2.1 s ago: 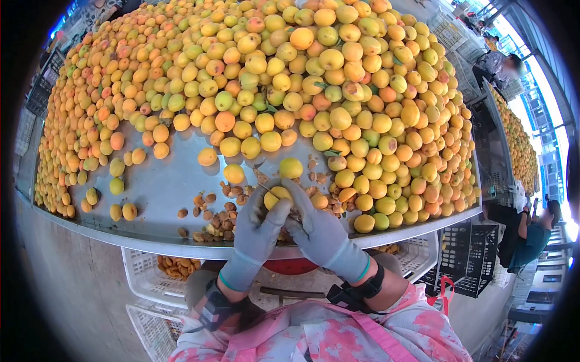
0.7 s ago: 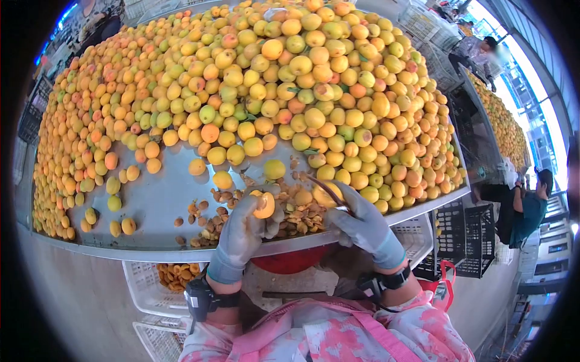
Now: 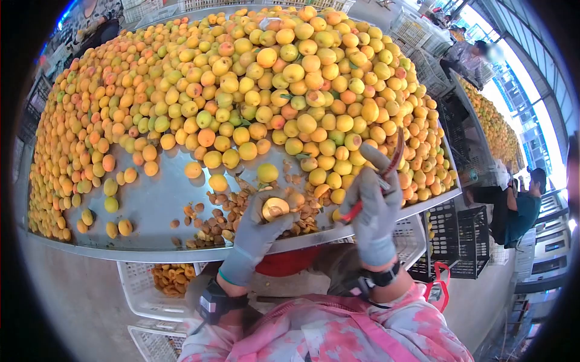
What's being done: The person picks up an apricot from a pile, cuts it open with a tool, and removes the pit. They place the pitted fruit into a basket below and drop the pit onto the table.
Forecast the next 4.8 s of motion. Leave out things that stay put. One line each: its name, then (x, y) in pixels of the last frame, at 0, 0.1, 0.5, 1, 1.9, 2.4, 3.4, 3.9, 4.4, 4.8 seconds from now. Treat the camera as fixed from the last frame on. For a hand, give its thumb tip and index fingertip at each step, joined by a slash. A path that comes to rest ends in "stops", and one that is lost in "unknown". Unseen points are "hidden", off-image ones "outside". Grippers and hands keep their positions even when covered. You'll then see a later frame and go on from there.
red-handled curved pitting knife: (382, 178) (356, 166) (320, 170) (300, 156) (286, 164) (254, 187) (294, 167) (307, 139) (274, 164) (278, 181)
yellow-orange apricot: (275, 209) (276, 208) (270, 204) (270, 204) hidden hidden (279, 218) (260, 186) (242, 181) (244, 200)
left hand: (288, 215)/(282, 195) (291, 214)/(281, 194) (289, 204)/(279, 191) (288, 202)/(279, 192) (302, 217)/(297, 214) (297, 229)/(294, 213) (273, 204)/(286, 197) (273, 192)/(269, 175) (250, 184)/(244, 166) (249, 205)/(234, 167)
right hand: (363, 171)/(364, 150) (336, 153)/(333, 133) (296, 167)/(296, 147) (282, 156)/(280, 154) (272, 172)/(270, 179) (237, 200)/(244, 195) (286, 179)/(277, 167) (286, 142)/(283, 146) (258, 170)/(256, 167) (266, 185)/(263, 178)

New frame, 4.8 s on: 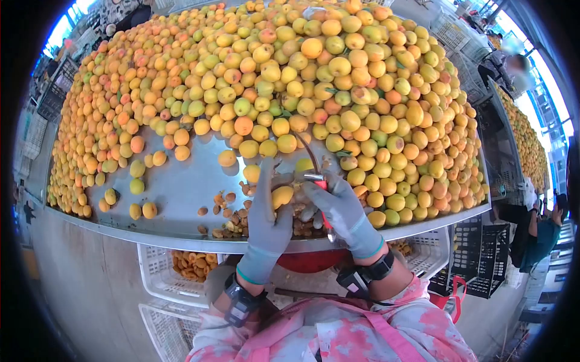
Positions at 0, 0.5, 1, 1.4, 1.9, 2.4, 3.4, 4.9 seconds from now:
red-handled curved pitting knife: (319, 180) (321, 162) (310, 159) (318, 169) (320, 179) (314, 188) (321, 179) (317, 179)
yellow-green apricot: (304, 167) (305, 167) (300, 162) (294, 175) (298, 187) (295, 195) (293, 184) (293, 177)
left hand: (286, 202)/(274, 161) (177, 273)/(166, 257) (241, 189)/(236, 168) (288, 175)/(293, 158) (300, 195)/(299, 168) (302, 205)/(295, 180) (296, 191)/(289, 170) (288, 177)/(284, 161)
right hand: (307, 184)/(303, 175) (316, 170)/(323, 156) (304, 168)/(309, 145) (306, 175)/(303, 160) (321, 185)/(314, 162) (308, 196)/(310, 170) (321, 187)/(320, 166) (327, 179)/(318, 195)

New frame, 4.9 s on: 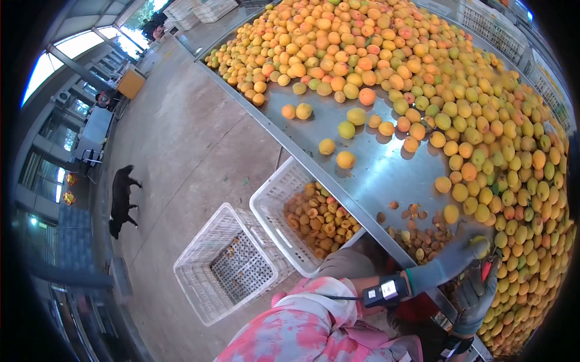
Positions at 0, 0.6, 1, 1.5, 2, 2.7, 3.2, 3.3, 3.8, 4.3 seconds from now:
red-handled curved pitting knife: (489, 262) (491, 268) (504, 270) (495, 267) (503, 267) (501, 267) (489, 271) (490, 270) (482, 272) (478, 273)
yellow-green apricot: (478, 246) (483, 243) (488, 255) (485, 253) (489, 266) (488, 258) (487, 251) (487, 250) (483, 255) (480, 255)
left hand: (483, 245)/(482, 229) (482, 239)/(486, 231) (490, 254)/(492, 242) (487, 259)/(489, 238) (485, 280)/(496, 251) (489, 272)/(493, 243) (488, 253)/(491, 238) (488, 253)/(490, 238) (485, 263)/(487, 243) (481, 264)/(486, 244)
right hand: (494, 267)/(482, 272) (490, 274)/(493, 256) (507, 278)/(503, 258) (497, 273)/(494, 255) (500, 270)/(498, 255) (494, 275)/(498, 256) (484, 279)/(497, 257) (483, 279)/(498, 257) (476, 281)/(492, 258) (472, 283)/(490, 257)

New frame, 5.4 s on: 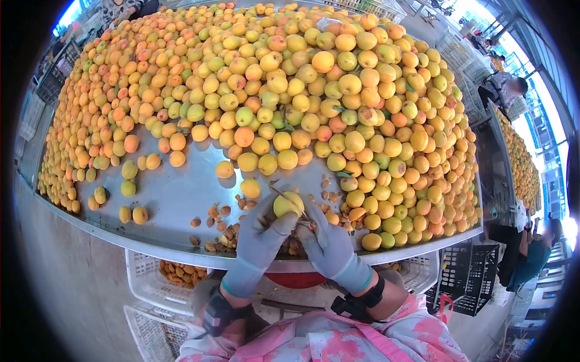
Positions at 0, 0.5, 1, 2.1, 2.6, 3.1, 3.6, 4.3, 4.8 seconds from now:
red-handled curved pitting knife: (305, 218) (309, 218) (308, 218) (309, 220) (299, 226) (312, 230) (307, 223) stops
yellow-green apricot: (288, 205) (290, 207) (287, 206) (289, 209) (280, 216) (289, 220) (288, 214) (288, 207) (290, 208)
left hand: (292, 213)/(290, 190) (292, 214)/(290, 192) (288, 213)/(286, 194) (296, 218)/(288, 190) (298, 218)/(286, 190) (304, 223)/(294, 198) (301, 225)/(291, 194) (288, 214)/(290, 196) (294, 216)/(292, 195)
right hand: (299, 233)/(310, 193) (303, 233)/(311, 191) (302, 230)/(305, 191) (300, 233)/(305, 191) (295, 240)/(298, 198) (308, 243)/(303, 203) (305, 238)/(303, 196) (301, 233)/(307, 192) (300, 233)/(309, 192)

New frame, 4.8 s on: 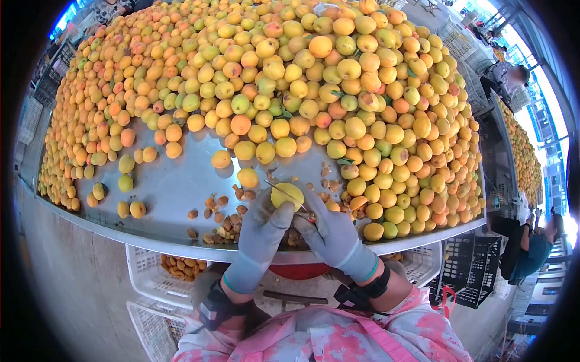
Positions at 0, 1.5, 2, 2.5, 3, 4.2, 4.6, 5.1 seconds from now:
red-handled curved pitting knife: (305, 212) (313, 243) (319, 246) (323, 228) (323, 220) (464, 237) (392, 201) (380, 183)
yellow-green apricot: (287, 197) (301, 235) (305, 239) (310, 218) (312, 208) (315, 208) (316, 209) (320, 210)
left hand: (292, 206)/(289, 184) (319, 245)/(320, 226) (316, 251)/(316, 222) (316, 230)/(318, 209) (312, 218)/(311, 201) (325, 217)/(325, 191) (331, 224)/(325, 196) (325, 218)/(313, 187)
right hand: (298, 224)/(307, 180) (312, 256)/(286, 217) (314, 260)/(290, 223) (312, 242)/(299, 201) (307, 229)/(303, 191) (465, 222)/(479, 196) (386, 171)/(413, 137) (367, 180)/(357, 170)

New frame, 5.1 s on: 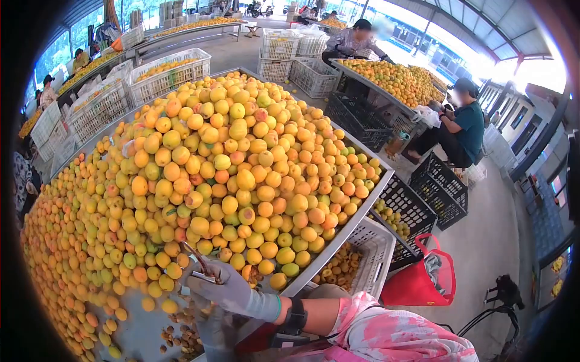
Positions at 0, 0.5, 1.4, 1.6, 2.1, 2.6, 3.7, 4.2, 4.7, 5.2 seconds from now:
red-handled curved pitting knife: (207, 273) (221, 261) (218, 272) (219, 278) (200, 287) (201, 291) (205, 281) stops
yellow-green apricot: (214, 302) (215, 302) (220, 305) (222, 305) hidden hidden (200, 307) (203, 303) (189, 302) (201, 299)
left hand: (221, 305)/(204, 288) (230, 298)/(224, 286) (233, 302)/(223, 291) (235, 303)/(221, 291) (237, 300)/(231, 293) (253, 313)/(243, 297) (214, 304)/(195, 285) (216, 303)/(199, 287) (186, 303)/(184, 290) (197, 302)/(197, 284)
right hand: (192, 281)/(185, 278) (203, 259)/(202, 272) (197, 272)/(202, 277) (199, 284)/(203, 290) (187, 297)/(183, 295) (197, 307)/(178, 298) (193, 289)/(196, 280) (198, 297)/(192, 276) (206, 295)/(196, 277) (199, 294)/(195, 279)

